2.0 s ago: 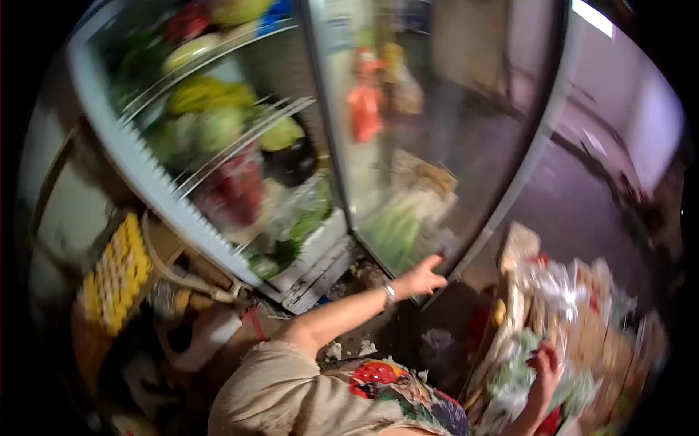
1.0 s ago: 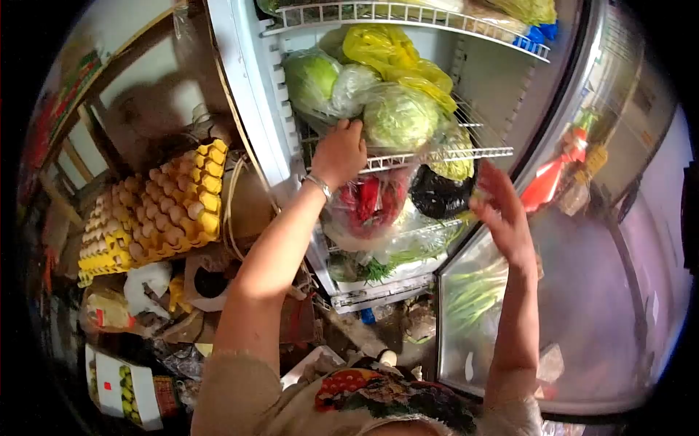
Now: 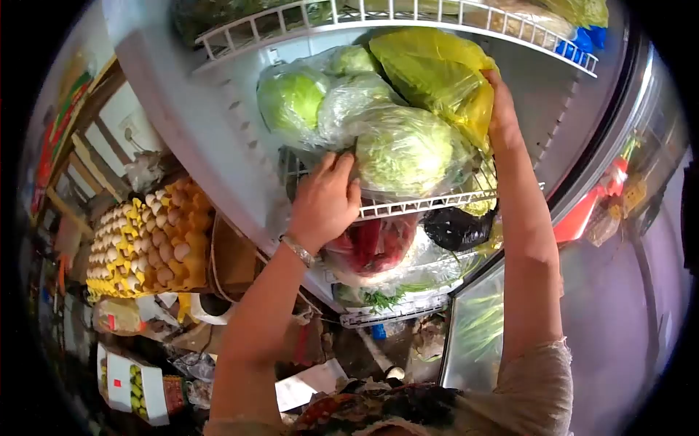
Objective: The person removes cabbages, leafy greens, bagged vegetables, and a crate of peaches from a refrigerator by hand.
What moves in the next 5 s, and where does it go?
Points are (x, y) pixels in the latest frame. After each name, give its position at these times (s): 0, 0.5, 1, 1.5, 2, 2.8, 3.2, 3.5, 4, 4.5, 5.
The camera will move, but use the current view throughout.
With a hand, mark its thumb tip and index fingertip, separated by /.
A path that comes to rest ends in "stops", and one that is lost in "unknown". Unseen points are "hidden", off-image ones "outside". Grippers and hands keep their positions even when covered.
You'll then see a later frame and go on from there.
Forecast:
yellow plastic bag of vegetables: (439, 78) (548, 169) (445, 399) outside hidden hidden hidden hidden hidden hidden hidden
left hand: (354, 182)/(350, 158) (356, 181)/(353, 161) (359, 175)/(355, 157) (357, 161)/(347, 144) (395, 318)/(398, 295) (353, 349)/(357, 329) (361, 310)/(367, 290) (345, 259)/(349, 228) (347, 198)/(345, 198) (346, 199)/(341, 204) (343, 197)/(339, 201)
right hand: (481, 70)/(465, 69) (613, 190)/(597, 162) (492, 428)/(484, 412) unknown

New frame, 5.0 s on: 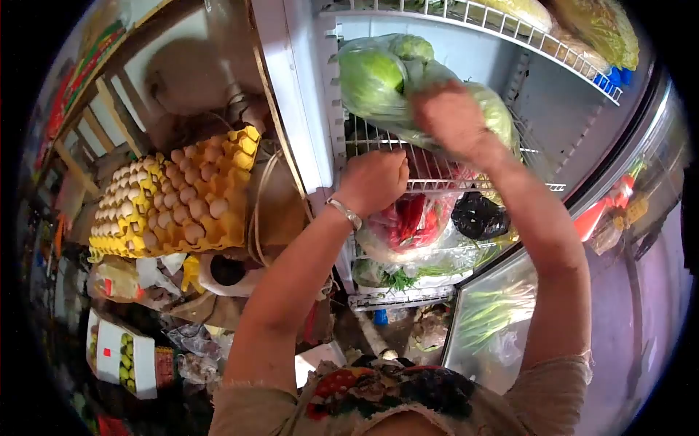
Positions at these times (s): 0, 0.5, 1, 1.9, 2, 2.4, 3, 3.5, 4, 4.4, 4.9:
clear bag of cabbages and greens: (415, 96) (460, 101) (440, 124) (445, 147) (448, 145) (425, 201) (410, 363) (394, 408) (411, 429) outside outside
left hand: (403, 165)/(396, 169) (405, 160)/(400, 148) (398, 169)/(396, 162) (416, 170)/(412, 134) (415, 170)/(413, 134) (415, 167)/(422, 136) (410, 167)/(418, 146) (403, 163)/(407, 147) (376, 413)/(386, 409) (414, 412)/(409, 419) outside
right hand: (428, 112)/(422, 103) (546, 91)/(539, 92) (533, 255)/(515, 257) (510, 257)/(510, 249) (502, 263)/(502, 246) (410, 275)/(401, 266) (433, 367)/(431, 371) (405, 412)/(400, 417) outside outside outside

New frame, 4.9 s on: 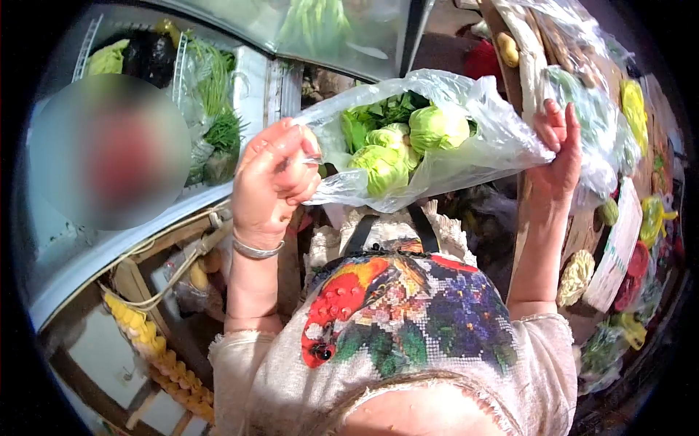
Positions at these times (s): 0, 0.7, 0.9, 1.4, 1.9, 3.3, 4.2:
clear bag of cabbages and greens: (410, 140) (589, 219) (523, 196) (435, 75) (466, 115) (661, 226) hidden
left hand: (291, 128)/(312, 149) outside/(538, 38) outside/(442, 18) outside (425, 9)/(451, 14) (333, 24)/(345, 22) (291, 127)/(298, 124)
right hand: (572, 109)/(549, 103) (679, 221)/(675, 208) (661, 235)/(657, 229) (642, 155)/(619, 129) (597, 187)/(593, 155) unknown

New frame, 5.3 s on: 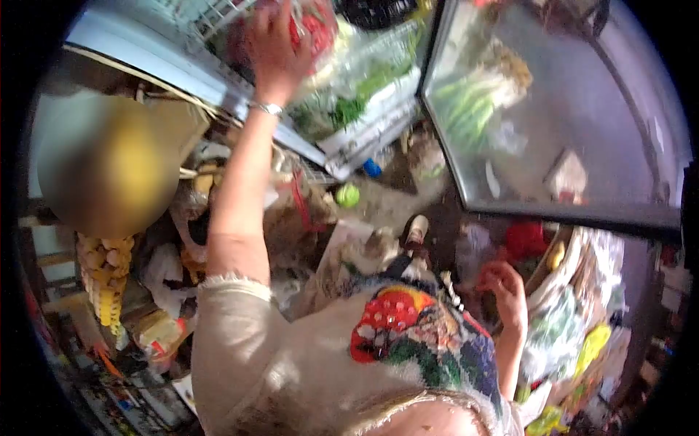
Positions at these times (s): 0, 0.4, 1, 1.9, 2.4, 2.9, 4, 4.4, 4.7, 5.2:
clear bag of red peppers: (289, 35) (291, 20) (283, 21) (415, 133) (533, 301) (592, 385) (556, 392) stops
white foam box lid: (510, 419) (510, 419) (510, 419) (510, 419) (510, 419) (510, 419) (505, 420) outside outside outside
left hand: (306, 30)/(290, 5) (275, 11)/outside (272, 52)/(268, 31) (357, 125)/(363, 111) (511, 290)/(521, 253) (534, 321)/(537, 311) (534, 325)/(533, 317) (537, 328)/(538, 322) (537, 330)/(538, 324) (531, 321)/(531, 314)
right hand: (489, 275)/(485, 268) (489, 204)/(483, 201) (381, 66)/(378, 44) (376, 106)/(367, 92) (568, 312)/(572, 299) outside outside outside outside outside/(514, 435)

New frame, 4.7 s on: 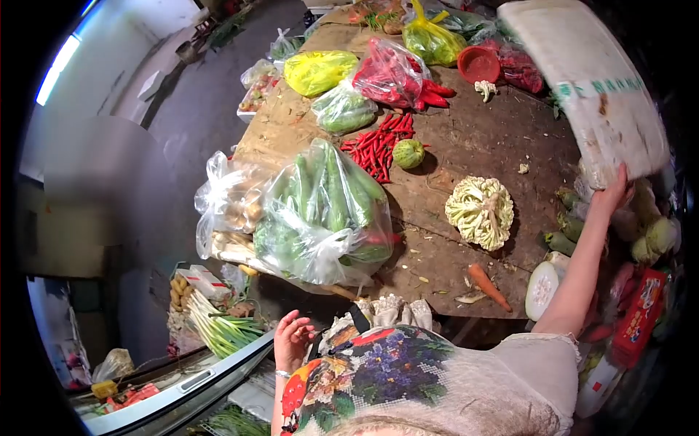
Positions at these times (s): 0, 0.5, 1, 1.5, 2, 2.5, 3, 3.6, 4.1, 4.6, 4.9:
white foam box lid: (590, 87) (588, 145) stops
clear bag of white radishes: outside outside outside outside outside outside outside outside outside outside (259, 412)
left hand: (295, 322)/(295, 312) (293, 336)/(293, 328) (286, 404)/(285, 398) outside outside outside outside outside outside outside outside/(247, 432)
right hand: (622, 159)/(629, 166) (476, 146)/(466, 140) (284, 309)/(273, 304) (275, 405)/(270, 403) outside outside outside outside outside outside (291, 421)/(275, 406)

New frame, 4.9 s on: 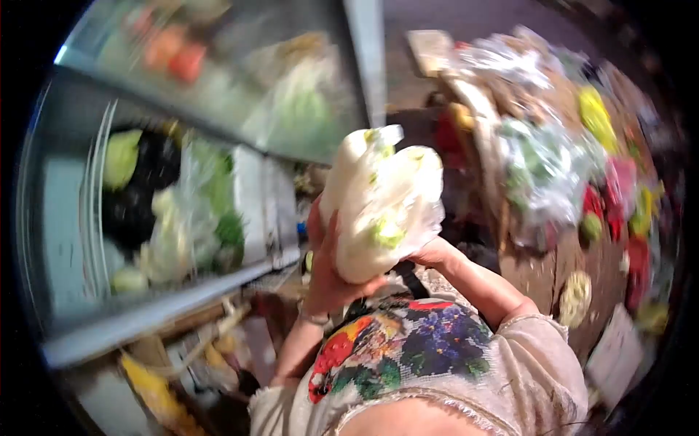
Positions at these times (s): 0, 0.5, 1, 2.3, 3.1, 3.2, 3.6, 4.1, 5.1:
clear bag of white radishes: (382, 207) (560, 261) (551, 336) (563, 385) hidden hidden hidden hidden hidden
napa cabbage: (121, 158) (121, 158) (121, 158) (121, 158) (121, 158) (121, 158) (121, 158) (109, 137) (198, 150)
left hand: (387, 279)/(339, 206) (536, 251)/(534, 213) (545, 318)/(545, 308) (509, 265)/(504, 256) (90, 175)/(85, 170) (64, 185)/(58, 183) (73, 187)/(66, 184) (66, 193)/(61, 192) (61, 193)/(57, 194)
right hand: (382, 257)/(372, 222) (579, 274)/(566, 242) (570, 326)/(557, 311) (582, 319)/(590, 302) (358, 225)/(346, 207) (324, 210)/(306, 193) (166, 163)/(153, 138) (97, 143)/(104, 116) (181, 138)/(190, 138)

